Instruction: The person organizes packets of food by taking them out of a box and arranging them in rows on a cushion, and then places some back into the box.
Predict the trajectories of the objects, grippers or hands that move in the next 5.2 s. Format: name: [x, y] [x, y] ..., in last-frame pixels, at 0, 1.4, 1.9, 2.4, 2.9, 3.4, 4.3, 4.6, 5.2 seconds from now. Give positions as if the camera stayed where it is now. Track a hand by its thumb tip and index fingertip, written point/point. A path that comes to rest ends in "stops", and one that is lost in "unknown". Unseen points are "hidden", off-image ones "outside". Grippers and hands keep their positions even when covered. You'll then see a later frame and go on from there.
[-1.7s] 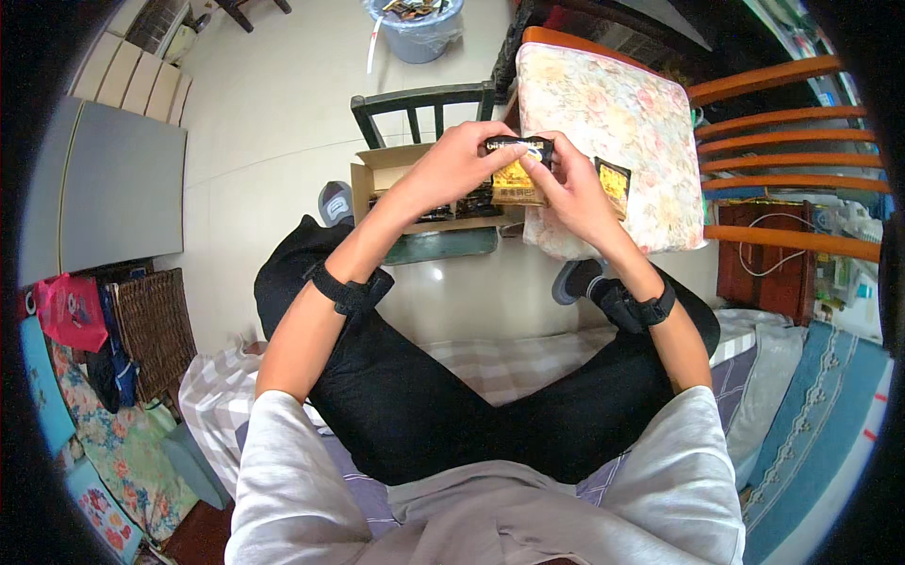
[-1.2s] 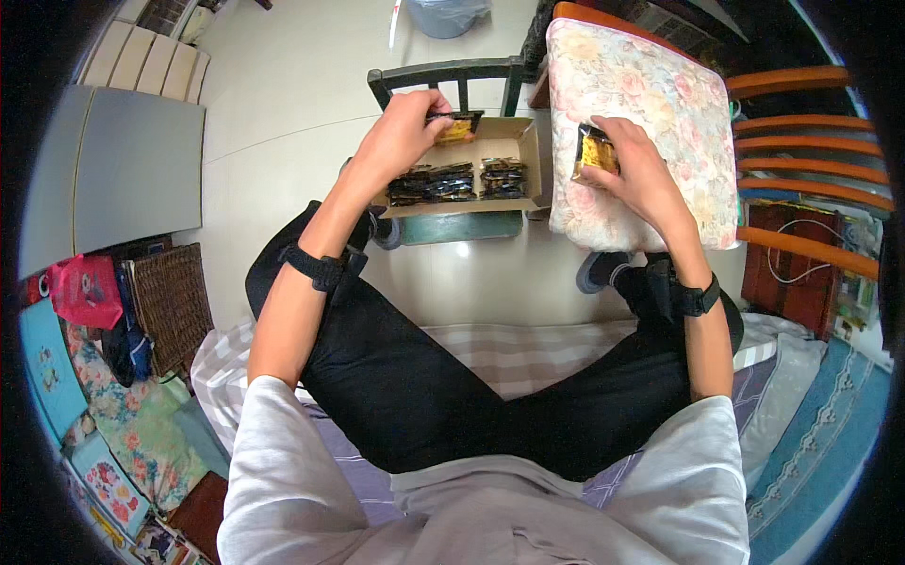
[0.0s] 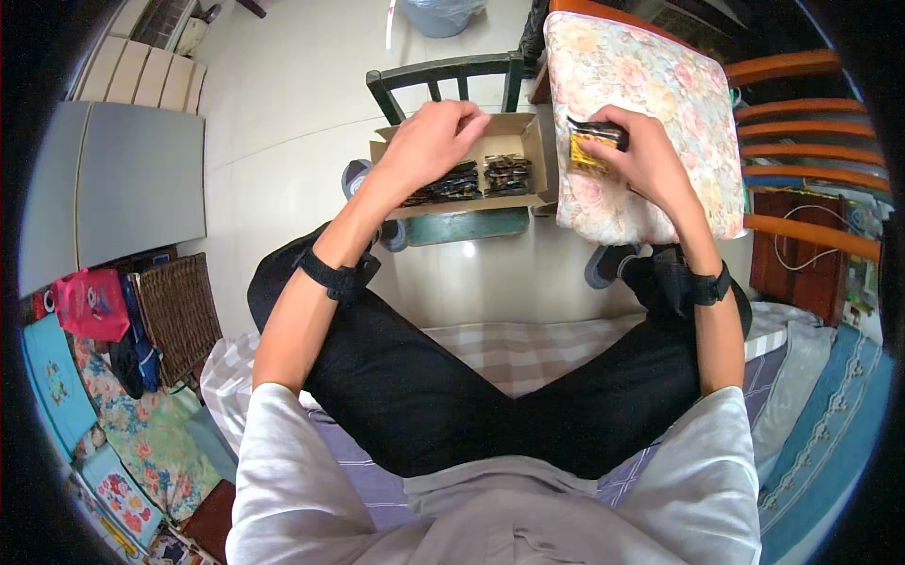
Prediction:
small bunch of black and gold packets: [595, 144] [649, 171] [650, 157] [600, 120] [526, 124] [513, 149] hidden hidden hidden
left hand: [485, 122]/[475, 120] [450, 147]/[451, 140] [439, 157]/[444, 149] [532, 106]/[531, 96] [511, 117]/[500, 110] [501, 150]/[494, 142] [523, 124]/[502, 125] [605, 328]/[612, 314] [699, 399]/[726, 382]
right hand: [592, 143]/[597, 129] [658, 192]/[658, 144] [649, 162]/[661, 136] [604, 121]/[608, 105] [580, 155]/[589, 104] [571, 178]/[595, 114] [566, 176]/[589, 106] [572, 179]/[575, 100] [552, 167]/[555, 101]

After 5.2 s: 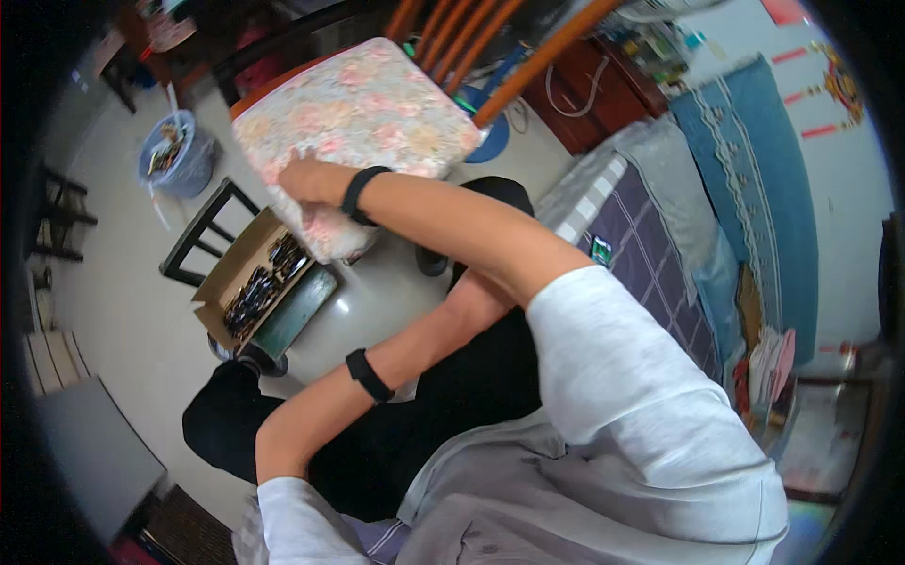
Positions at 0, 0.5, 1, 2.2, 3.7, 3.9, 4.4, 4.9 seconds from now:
left hand: [538, 275]/[549, 242] [562, 465]/[590, 448] [554, 451]/[575, 432] [275, 245]/[283, 249] [252, 208]/[263, 210] [255, 211]/[267, 213] [197, 204]/[210, 201] [188, 215]/[197, 211]
right hand: [309, 229]/[282, 181] [333, 138]/[320, 117] [289, 178]/[277, 156] [298, 157]/[294, 164] [286, 262]/[281, 256] [296, 209]/[292, 204] [294, 278]/[285, 268] [311, 246]/[298, 237]

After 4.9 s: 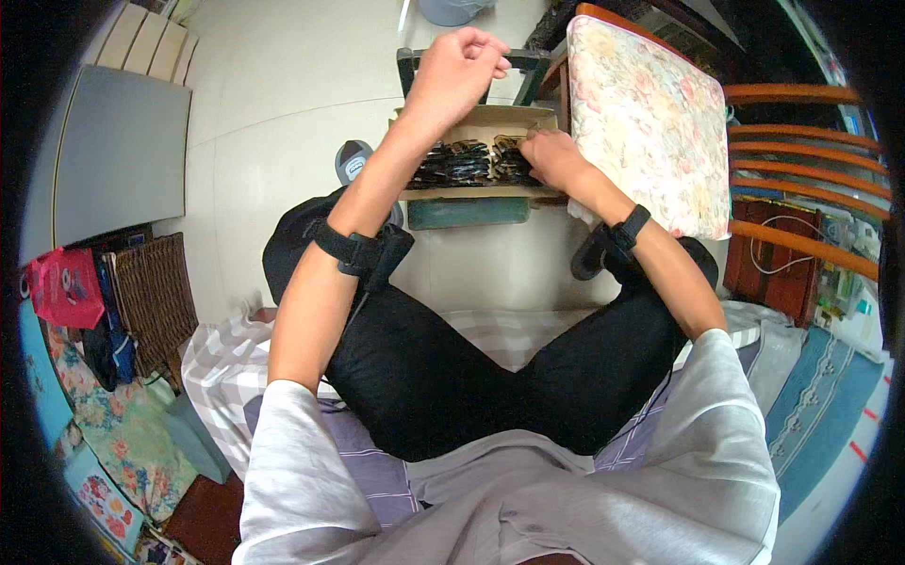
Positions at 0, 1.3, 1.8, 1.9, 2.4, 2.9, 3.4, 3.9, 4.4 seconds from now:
thick stack of black and gold packets: [511, 160] [504, 159] [510, 164] [511, 167] [519, 150] [549, 157] [595, 157] [600, 135] [596, 118]
left hand: [499, 44]/[503, 49] [505, 55]/[508, 58] [502, 47]/[508, 48] [506, 48]/[512, 49] [521, 47]/[521, 53] [564, 64]/[586, 103] [598, 116]/[608, 141] [593, 97]/[611, 116] [592, 90]/[603, 102]
right hand: [536, 173]/[532, 155] [523, 173]/[512, 138] [516, 171]/[510, 136] [518, 175]/[511, 137] [526, 164]/[516, 124] [568, 193]/[541, 103] [612, 161]/[610, 98] [604, 145]/[616, 90] [595, 160]/[617, 85]

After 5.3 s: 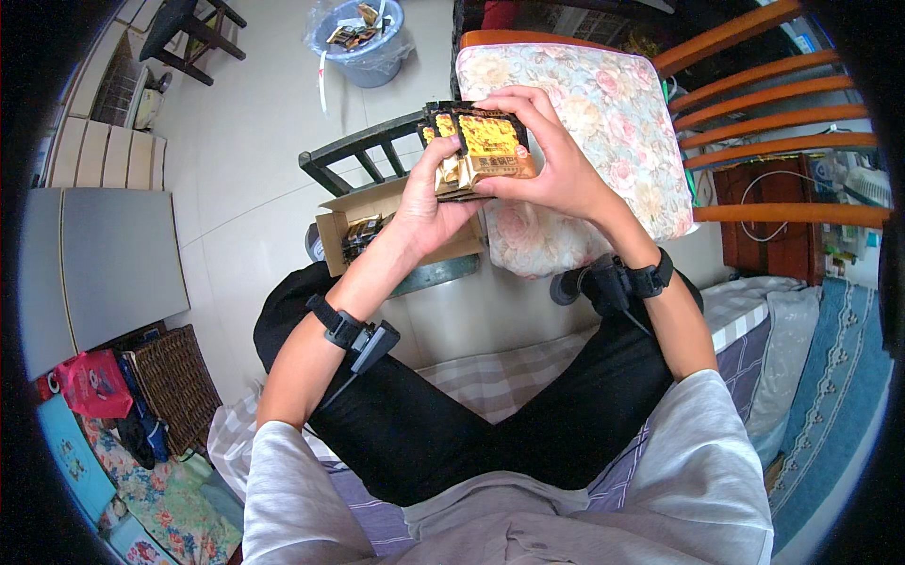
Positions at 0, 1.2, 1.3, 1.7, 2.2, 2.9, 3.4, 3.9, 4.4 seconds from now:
thick stack of black and gold packets: [475, 150] [418, 134] [417, 135] [430, 137] [426, 131] [435, 129] stops
black and gold food packet: [495, 147] [498, 80] [500, 77] [500, 57] stops
black and gold food packet: hidden hidden hidden hidden hidden [467, 115] [557, 72] [560, 67] [554, 62]
left hand: [454, 133]/[486, 131] [406, 125]/[428, 119] [404, 126]/[427, 120] [413, 129]/[439, 125] [418, 123]/[446, 121] [446, 116]/[460, 122] stops
right hand: [482, 186]/[488, 106] [498, 97]/[514, 48] [503, 93]/[520, 52] [509, 72]/[522, 48] [489, 62]/[496, 82] [476, 113]/[480, 130] [566, 71]/[564, 80] [566, 83]/[570, 66] [567, 76]/[577, 65]

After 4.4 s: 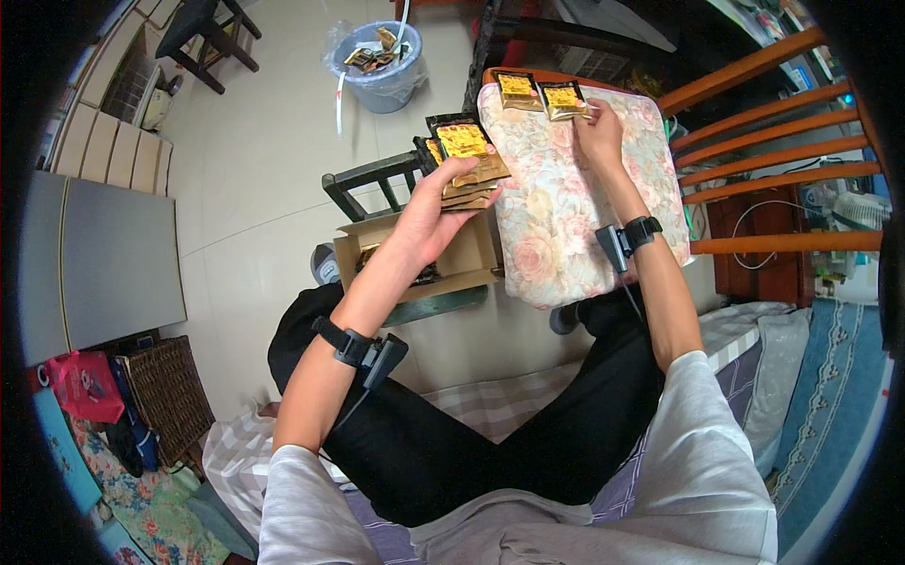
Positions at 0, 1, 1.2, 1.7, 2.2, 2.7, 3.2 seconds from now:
black and gold food packet: hidden hidden hidden [478, 145] [567, 100] [600, 104] [600, 102]
left hand: [471, 158]/[486, 154] [480, 163]/[495, 161] [480, 162]/[495, 161] [480, 156]/[492, 156] [485, 161]/[499, 164] stops
right hand: [576, 115]/[585, 104] [550, 123]/[551, 117] [548, 119]/[549, 114] [492, 155]/[496, 163] [583, 104]/[580, 111] [613, 125]/[623, 118] [603, 122]/[603, 118]

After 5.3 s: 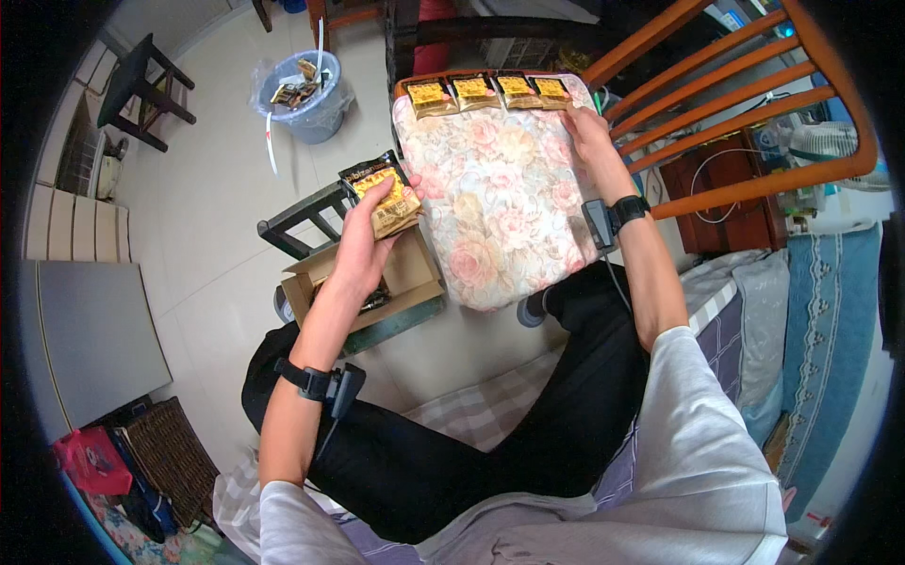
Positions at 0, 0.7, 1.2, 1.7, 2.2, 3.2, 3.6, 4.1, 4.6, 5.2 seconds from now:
black and gold food packet: hidden hidden [389, 194] [409, 166] [443, 142] stops
black and gold food packet: hidden hidden hidden hidden hidden [387, 198] [400, 185] [487, 135] stops
left hand: [386, 177]/[408, 174] [393, 179]/[411, 178] [387, 171]/[399, 183] [384, 168]/[393, 174] [394, 191]/[397, 185] [391, 182]/[400, 185] [389, 178]/[403, 182] [397, 193]/[403, 189] [379, 187]/[385, 182] [311, 183]/[317, 171]
right hand: [565, 101]/[569, 102] [538, 99]/[535, 99] [405, 211]/[423, 215] [427, 172]/[428, 179] [459, 151]/[456, 156] [440, 160]/[452, 161] [424, 175]/[426, 197] [509, 141]/[511, 154] [516, 142]/[520, 144] [378, 307]/[361, 281]

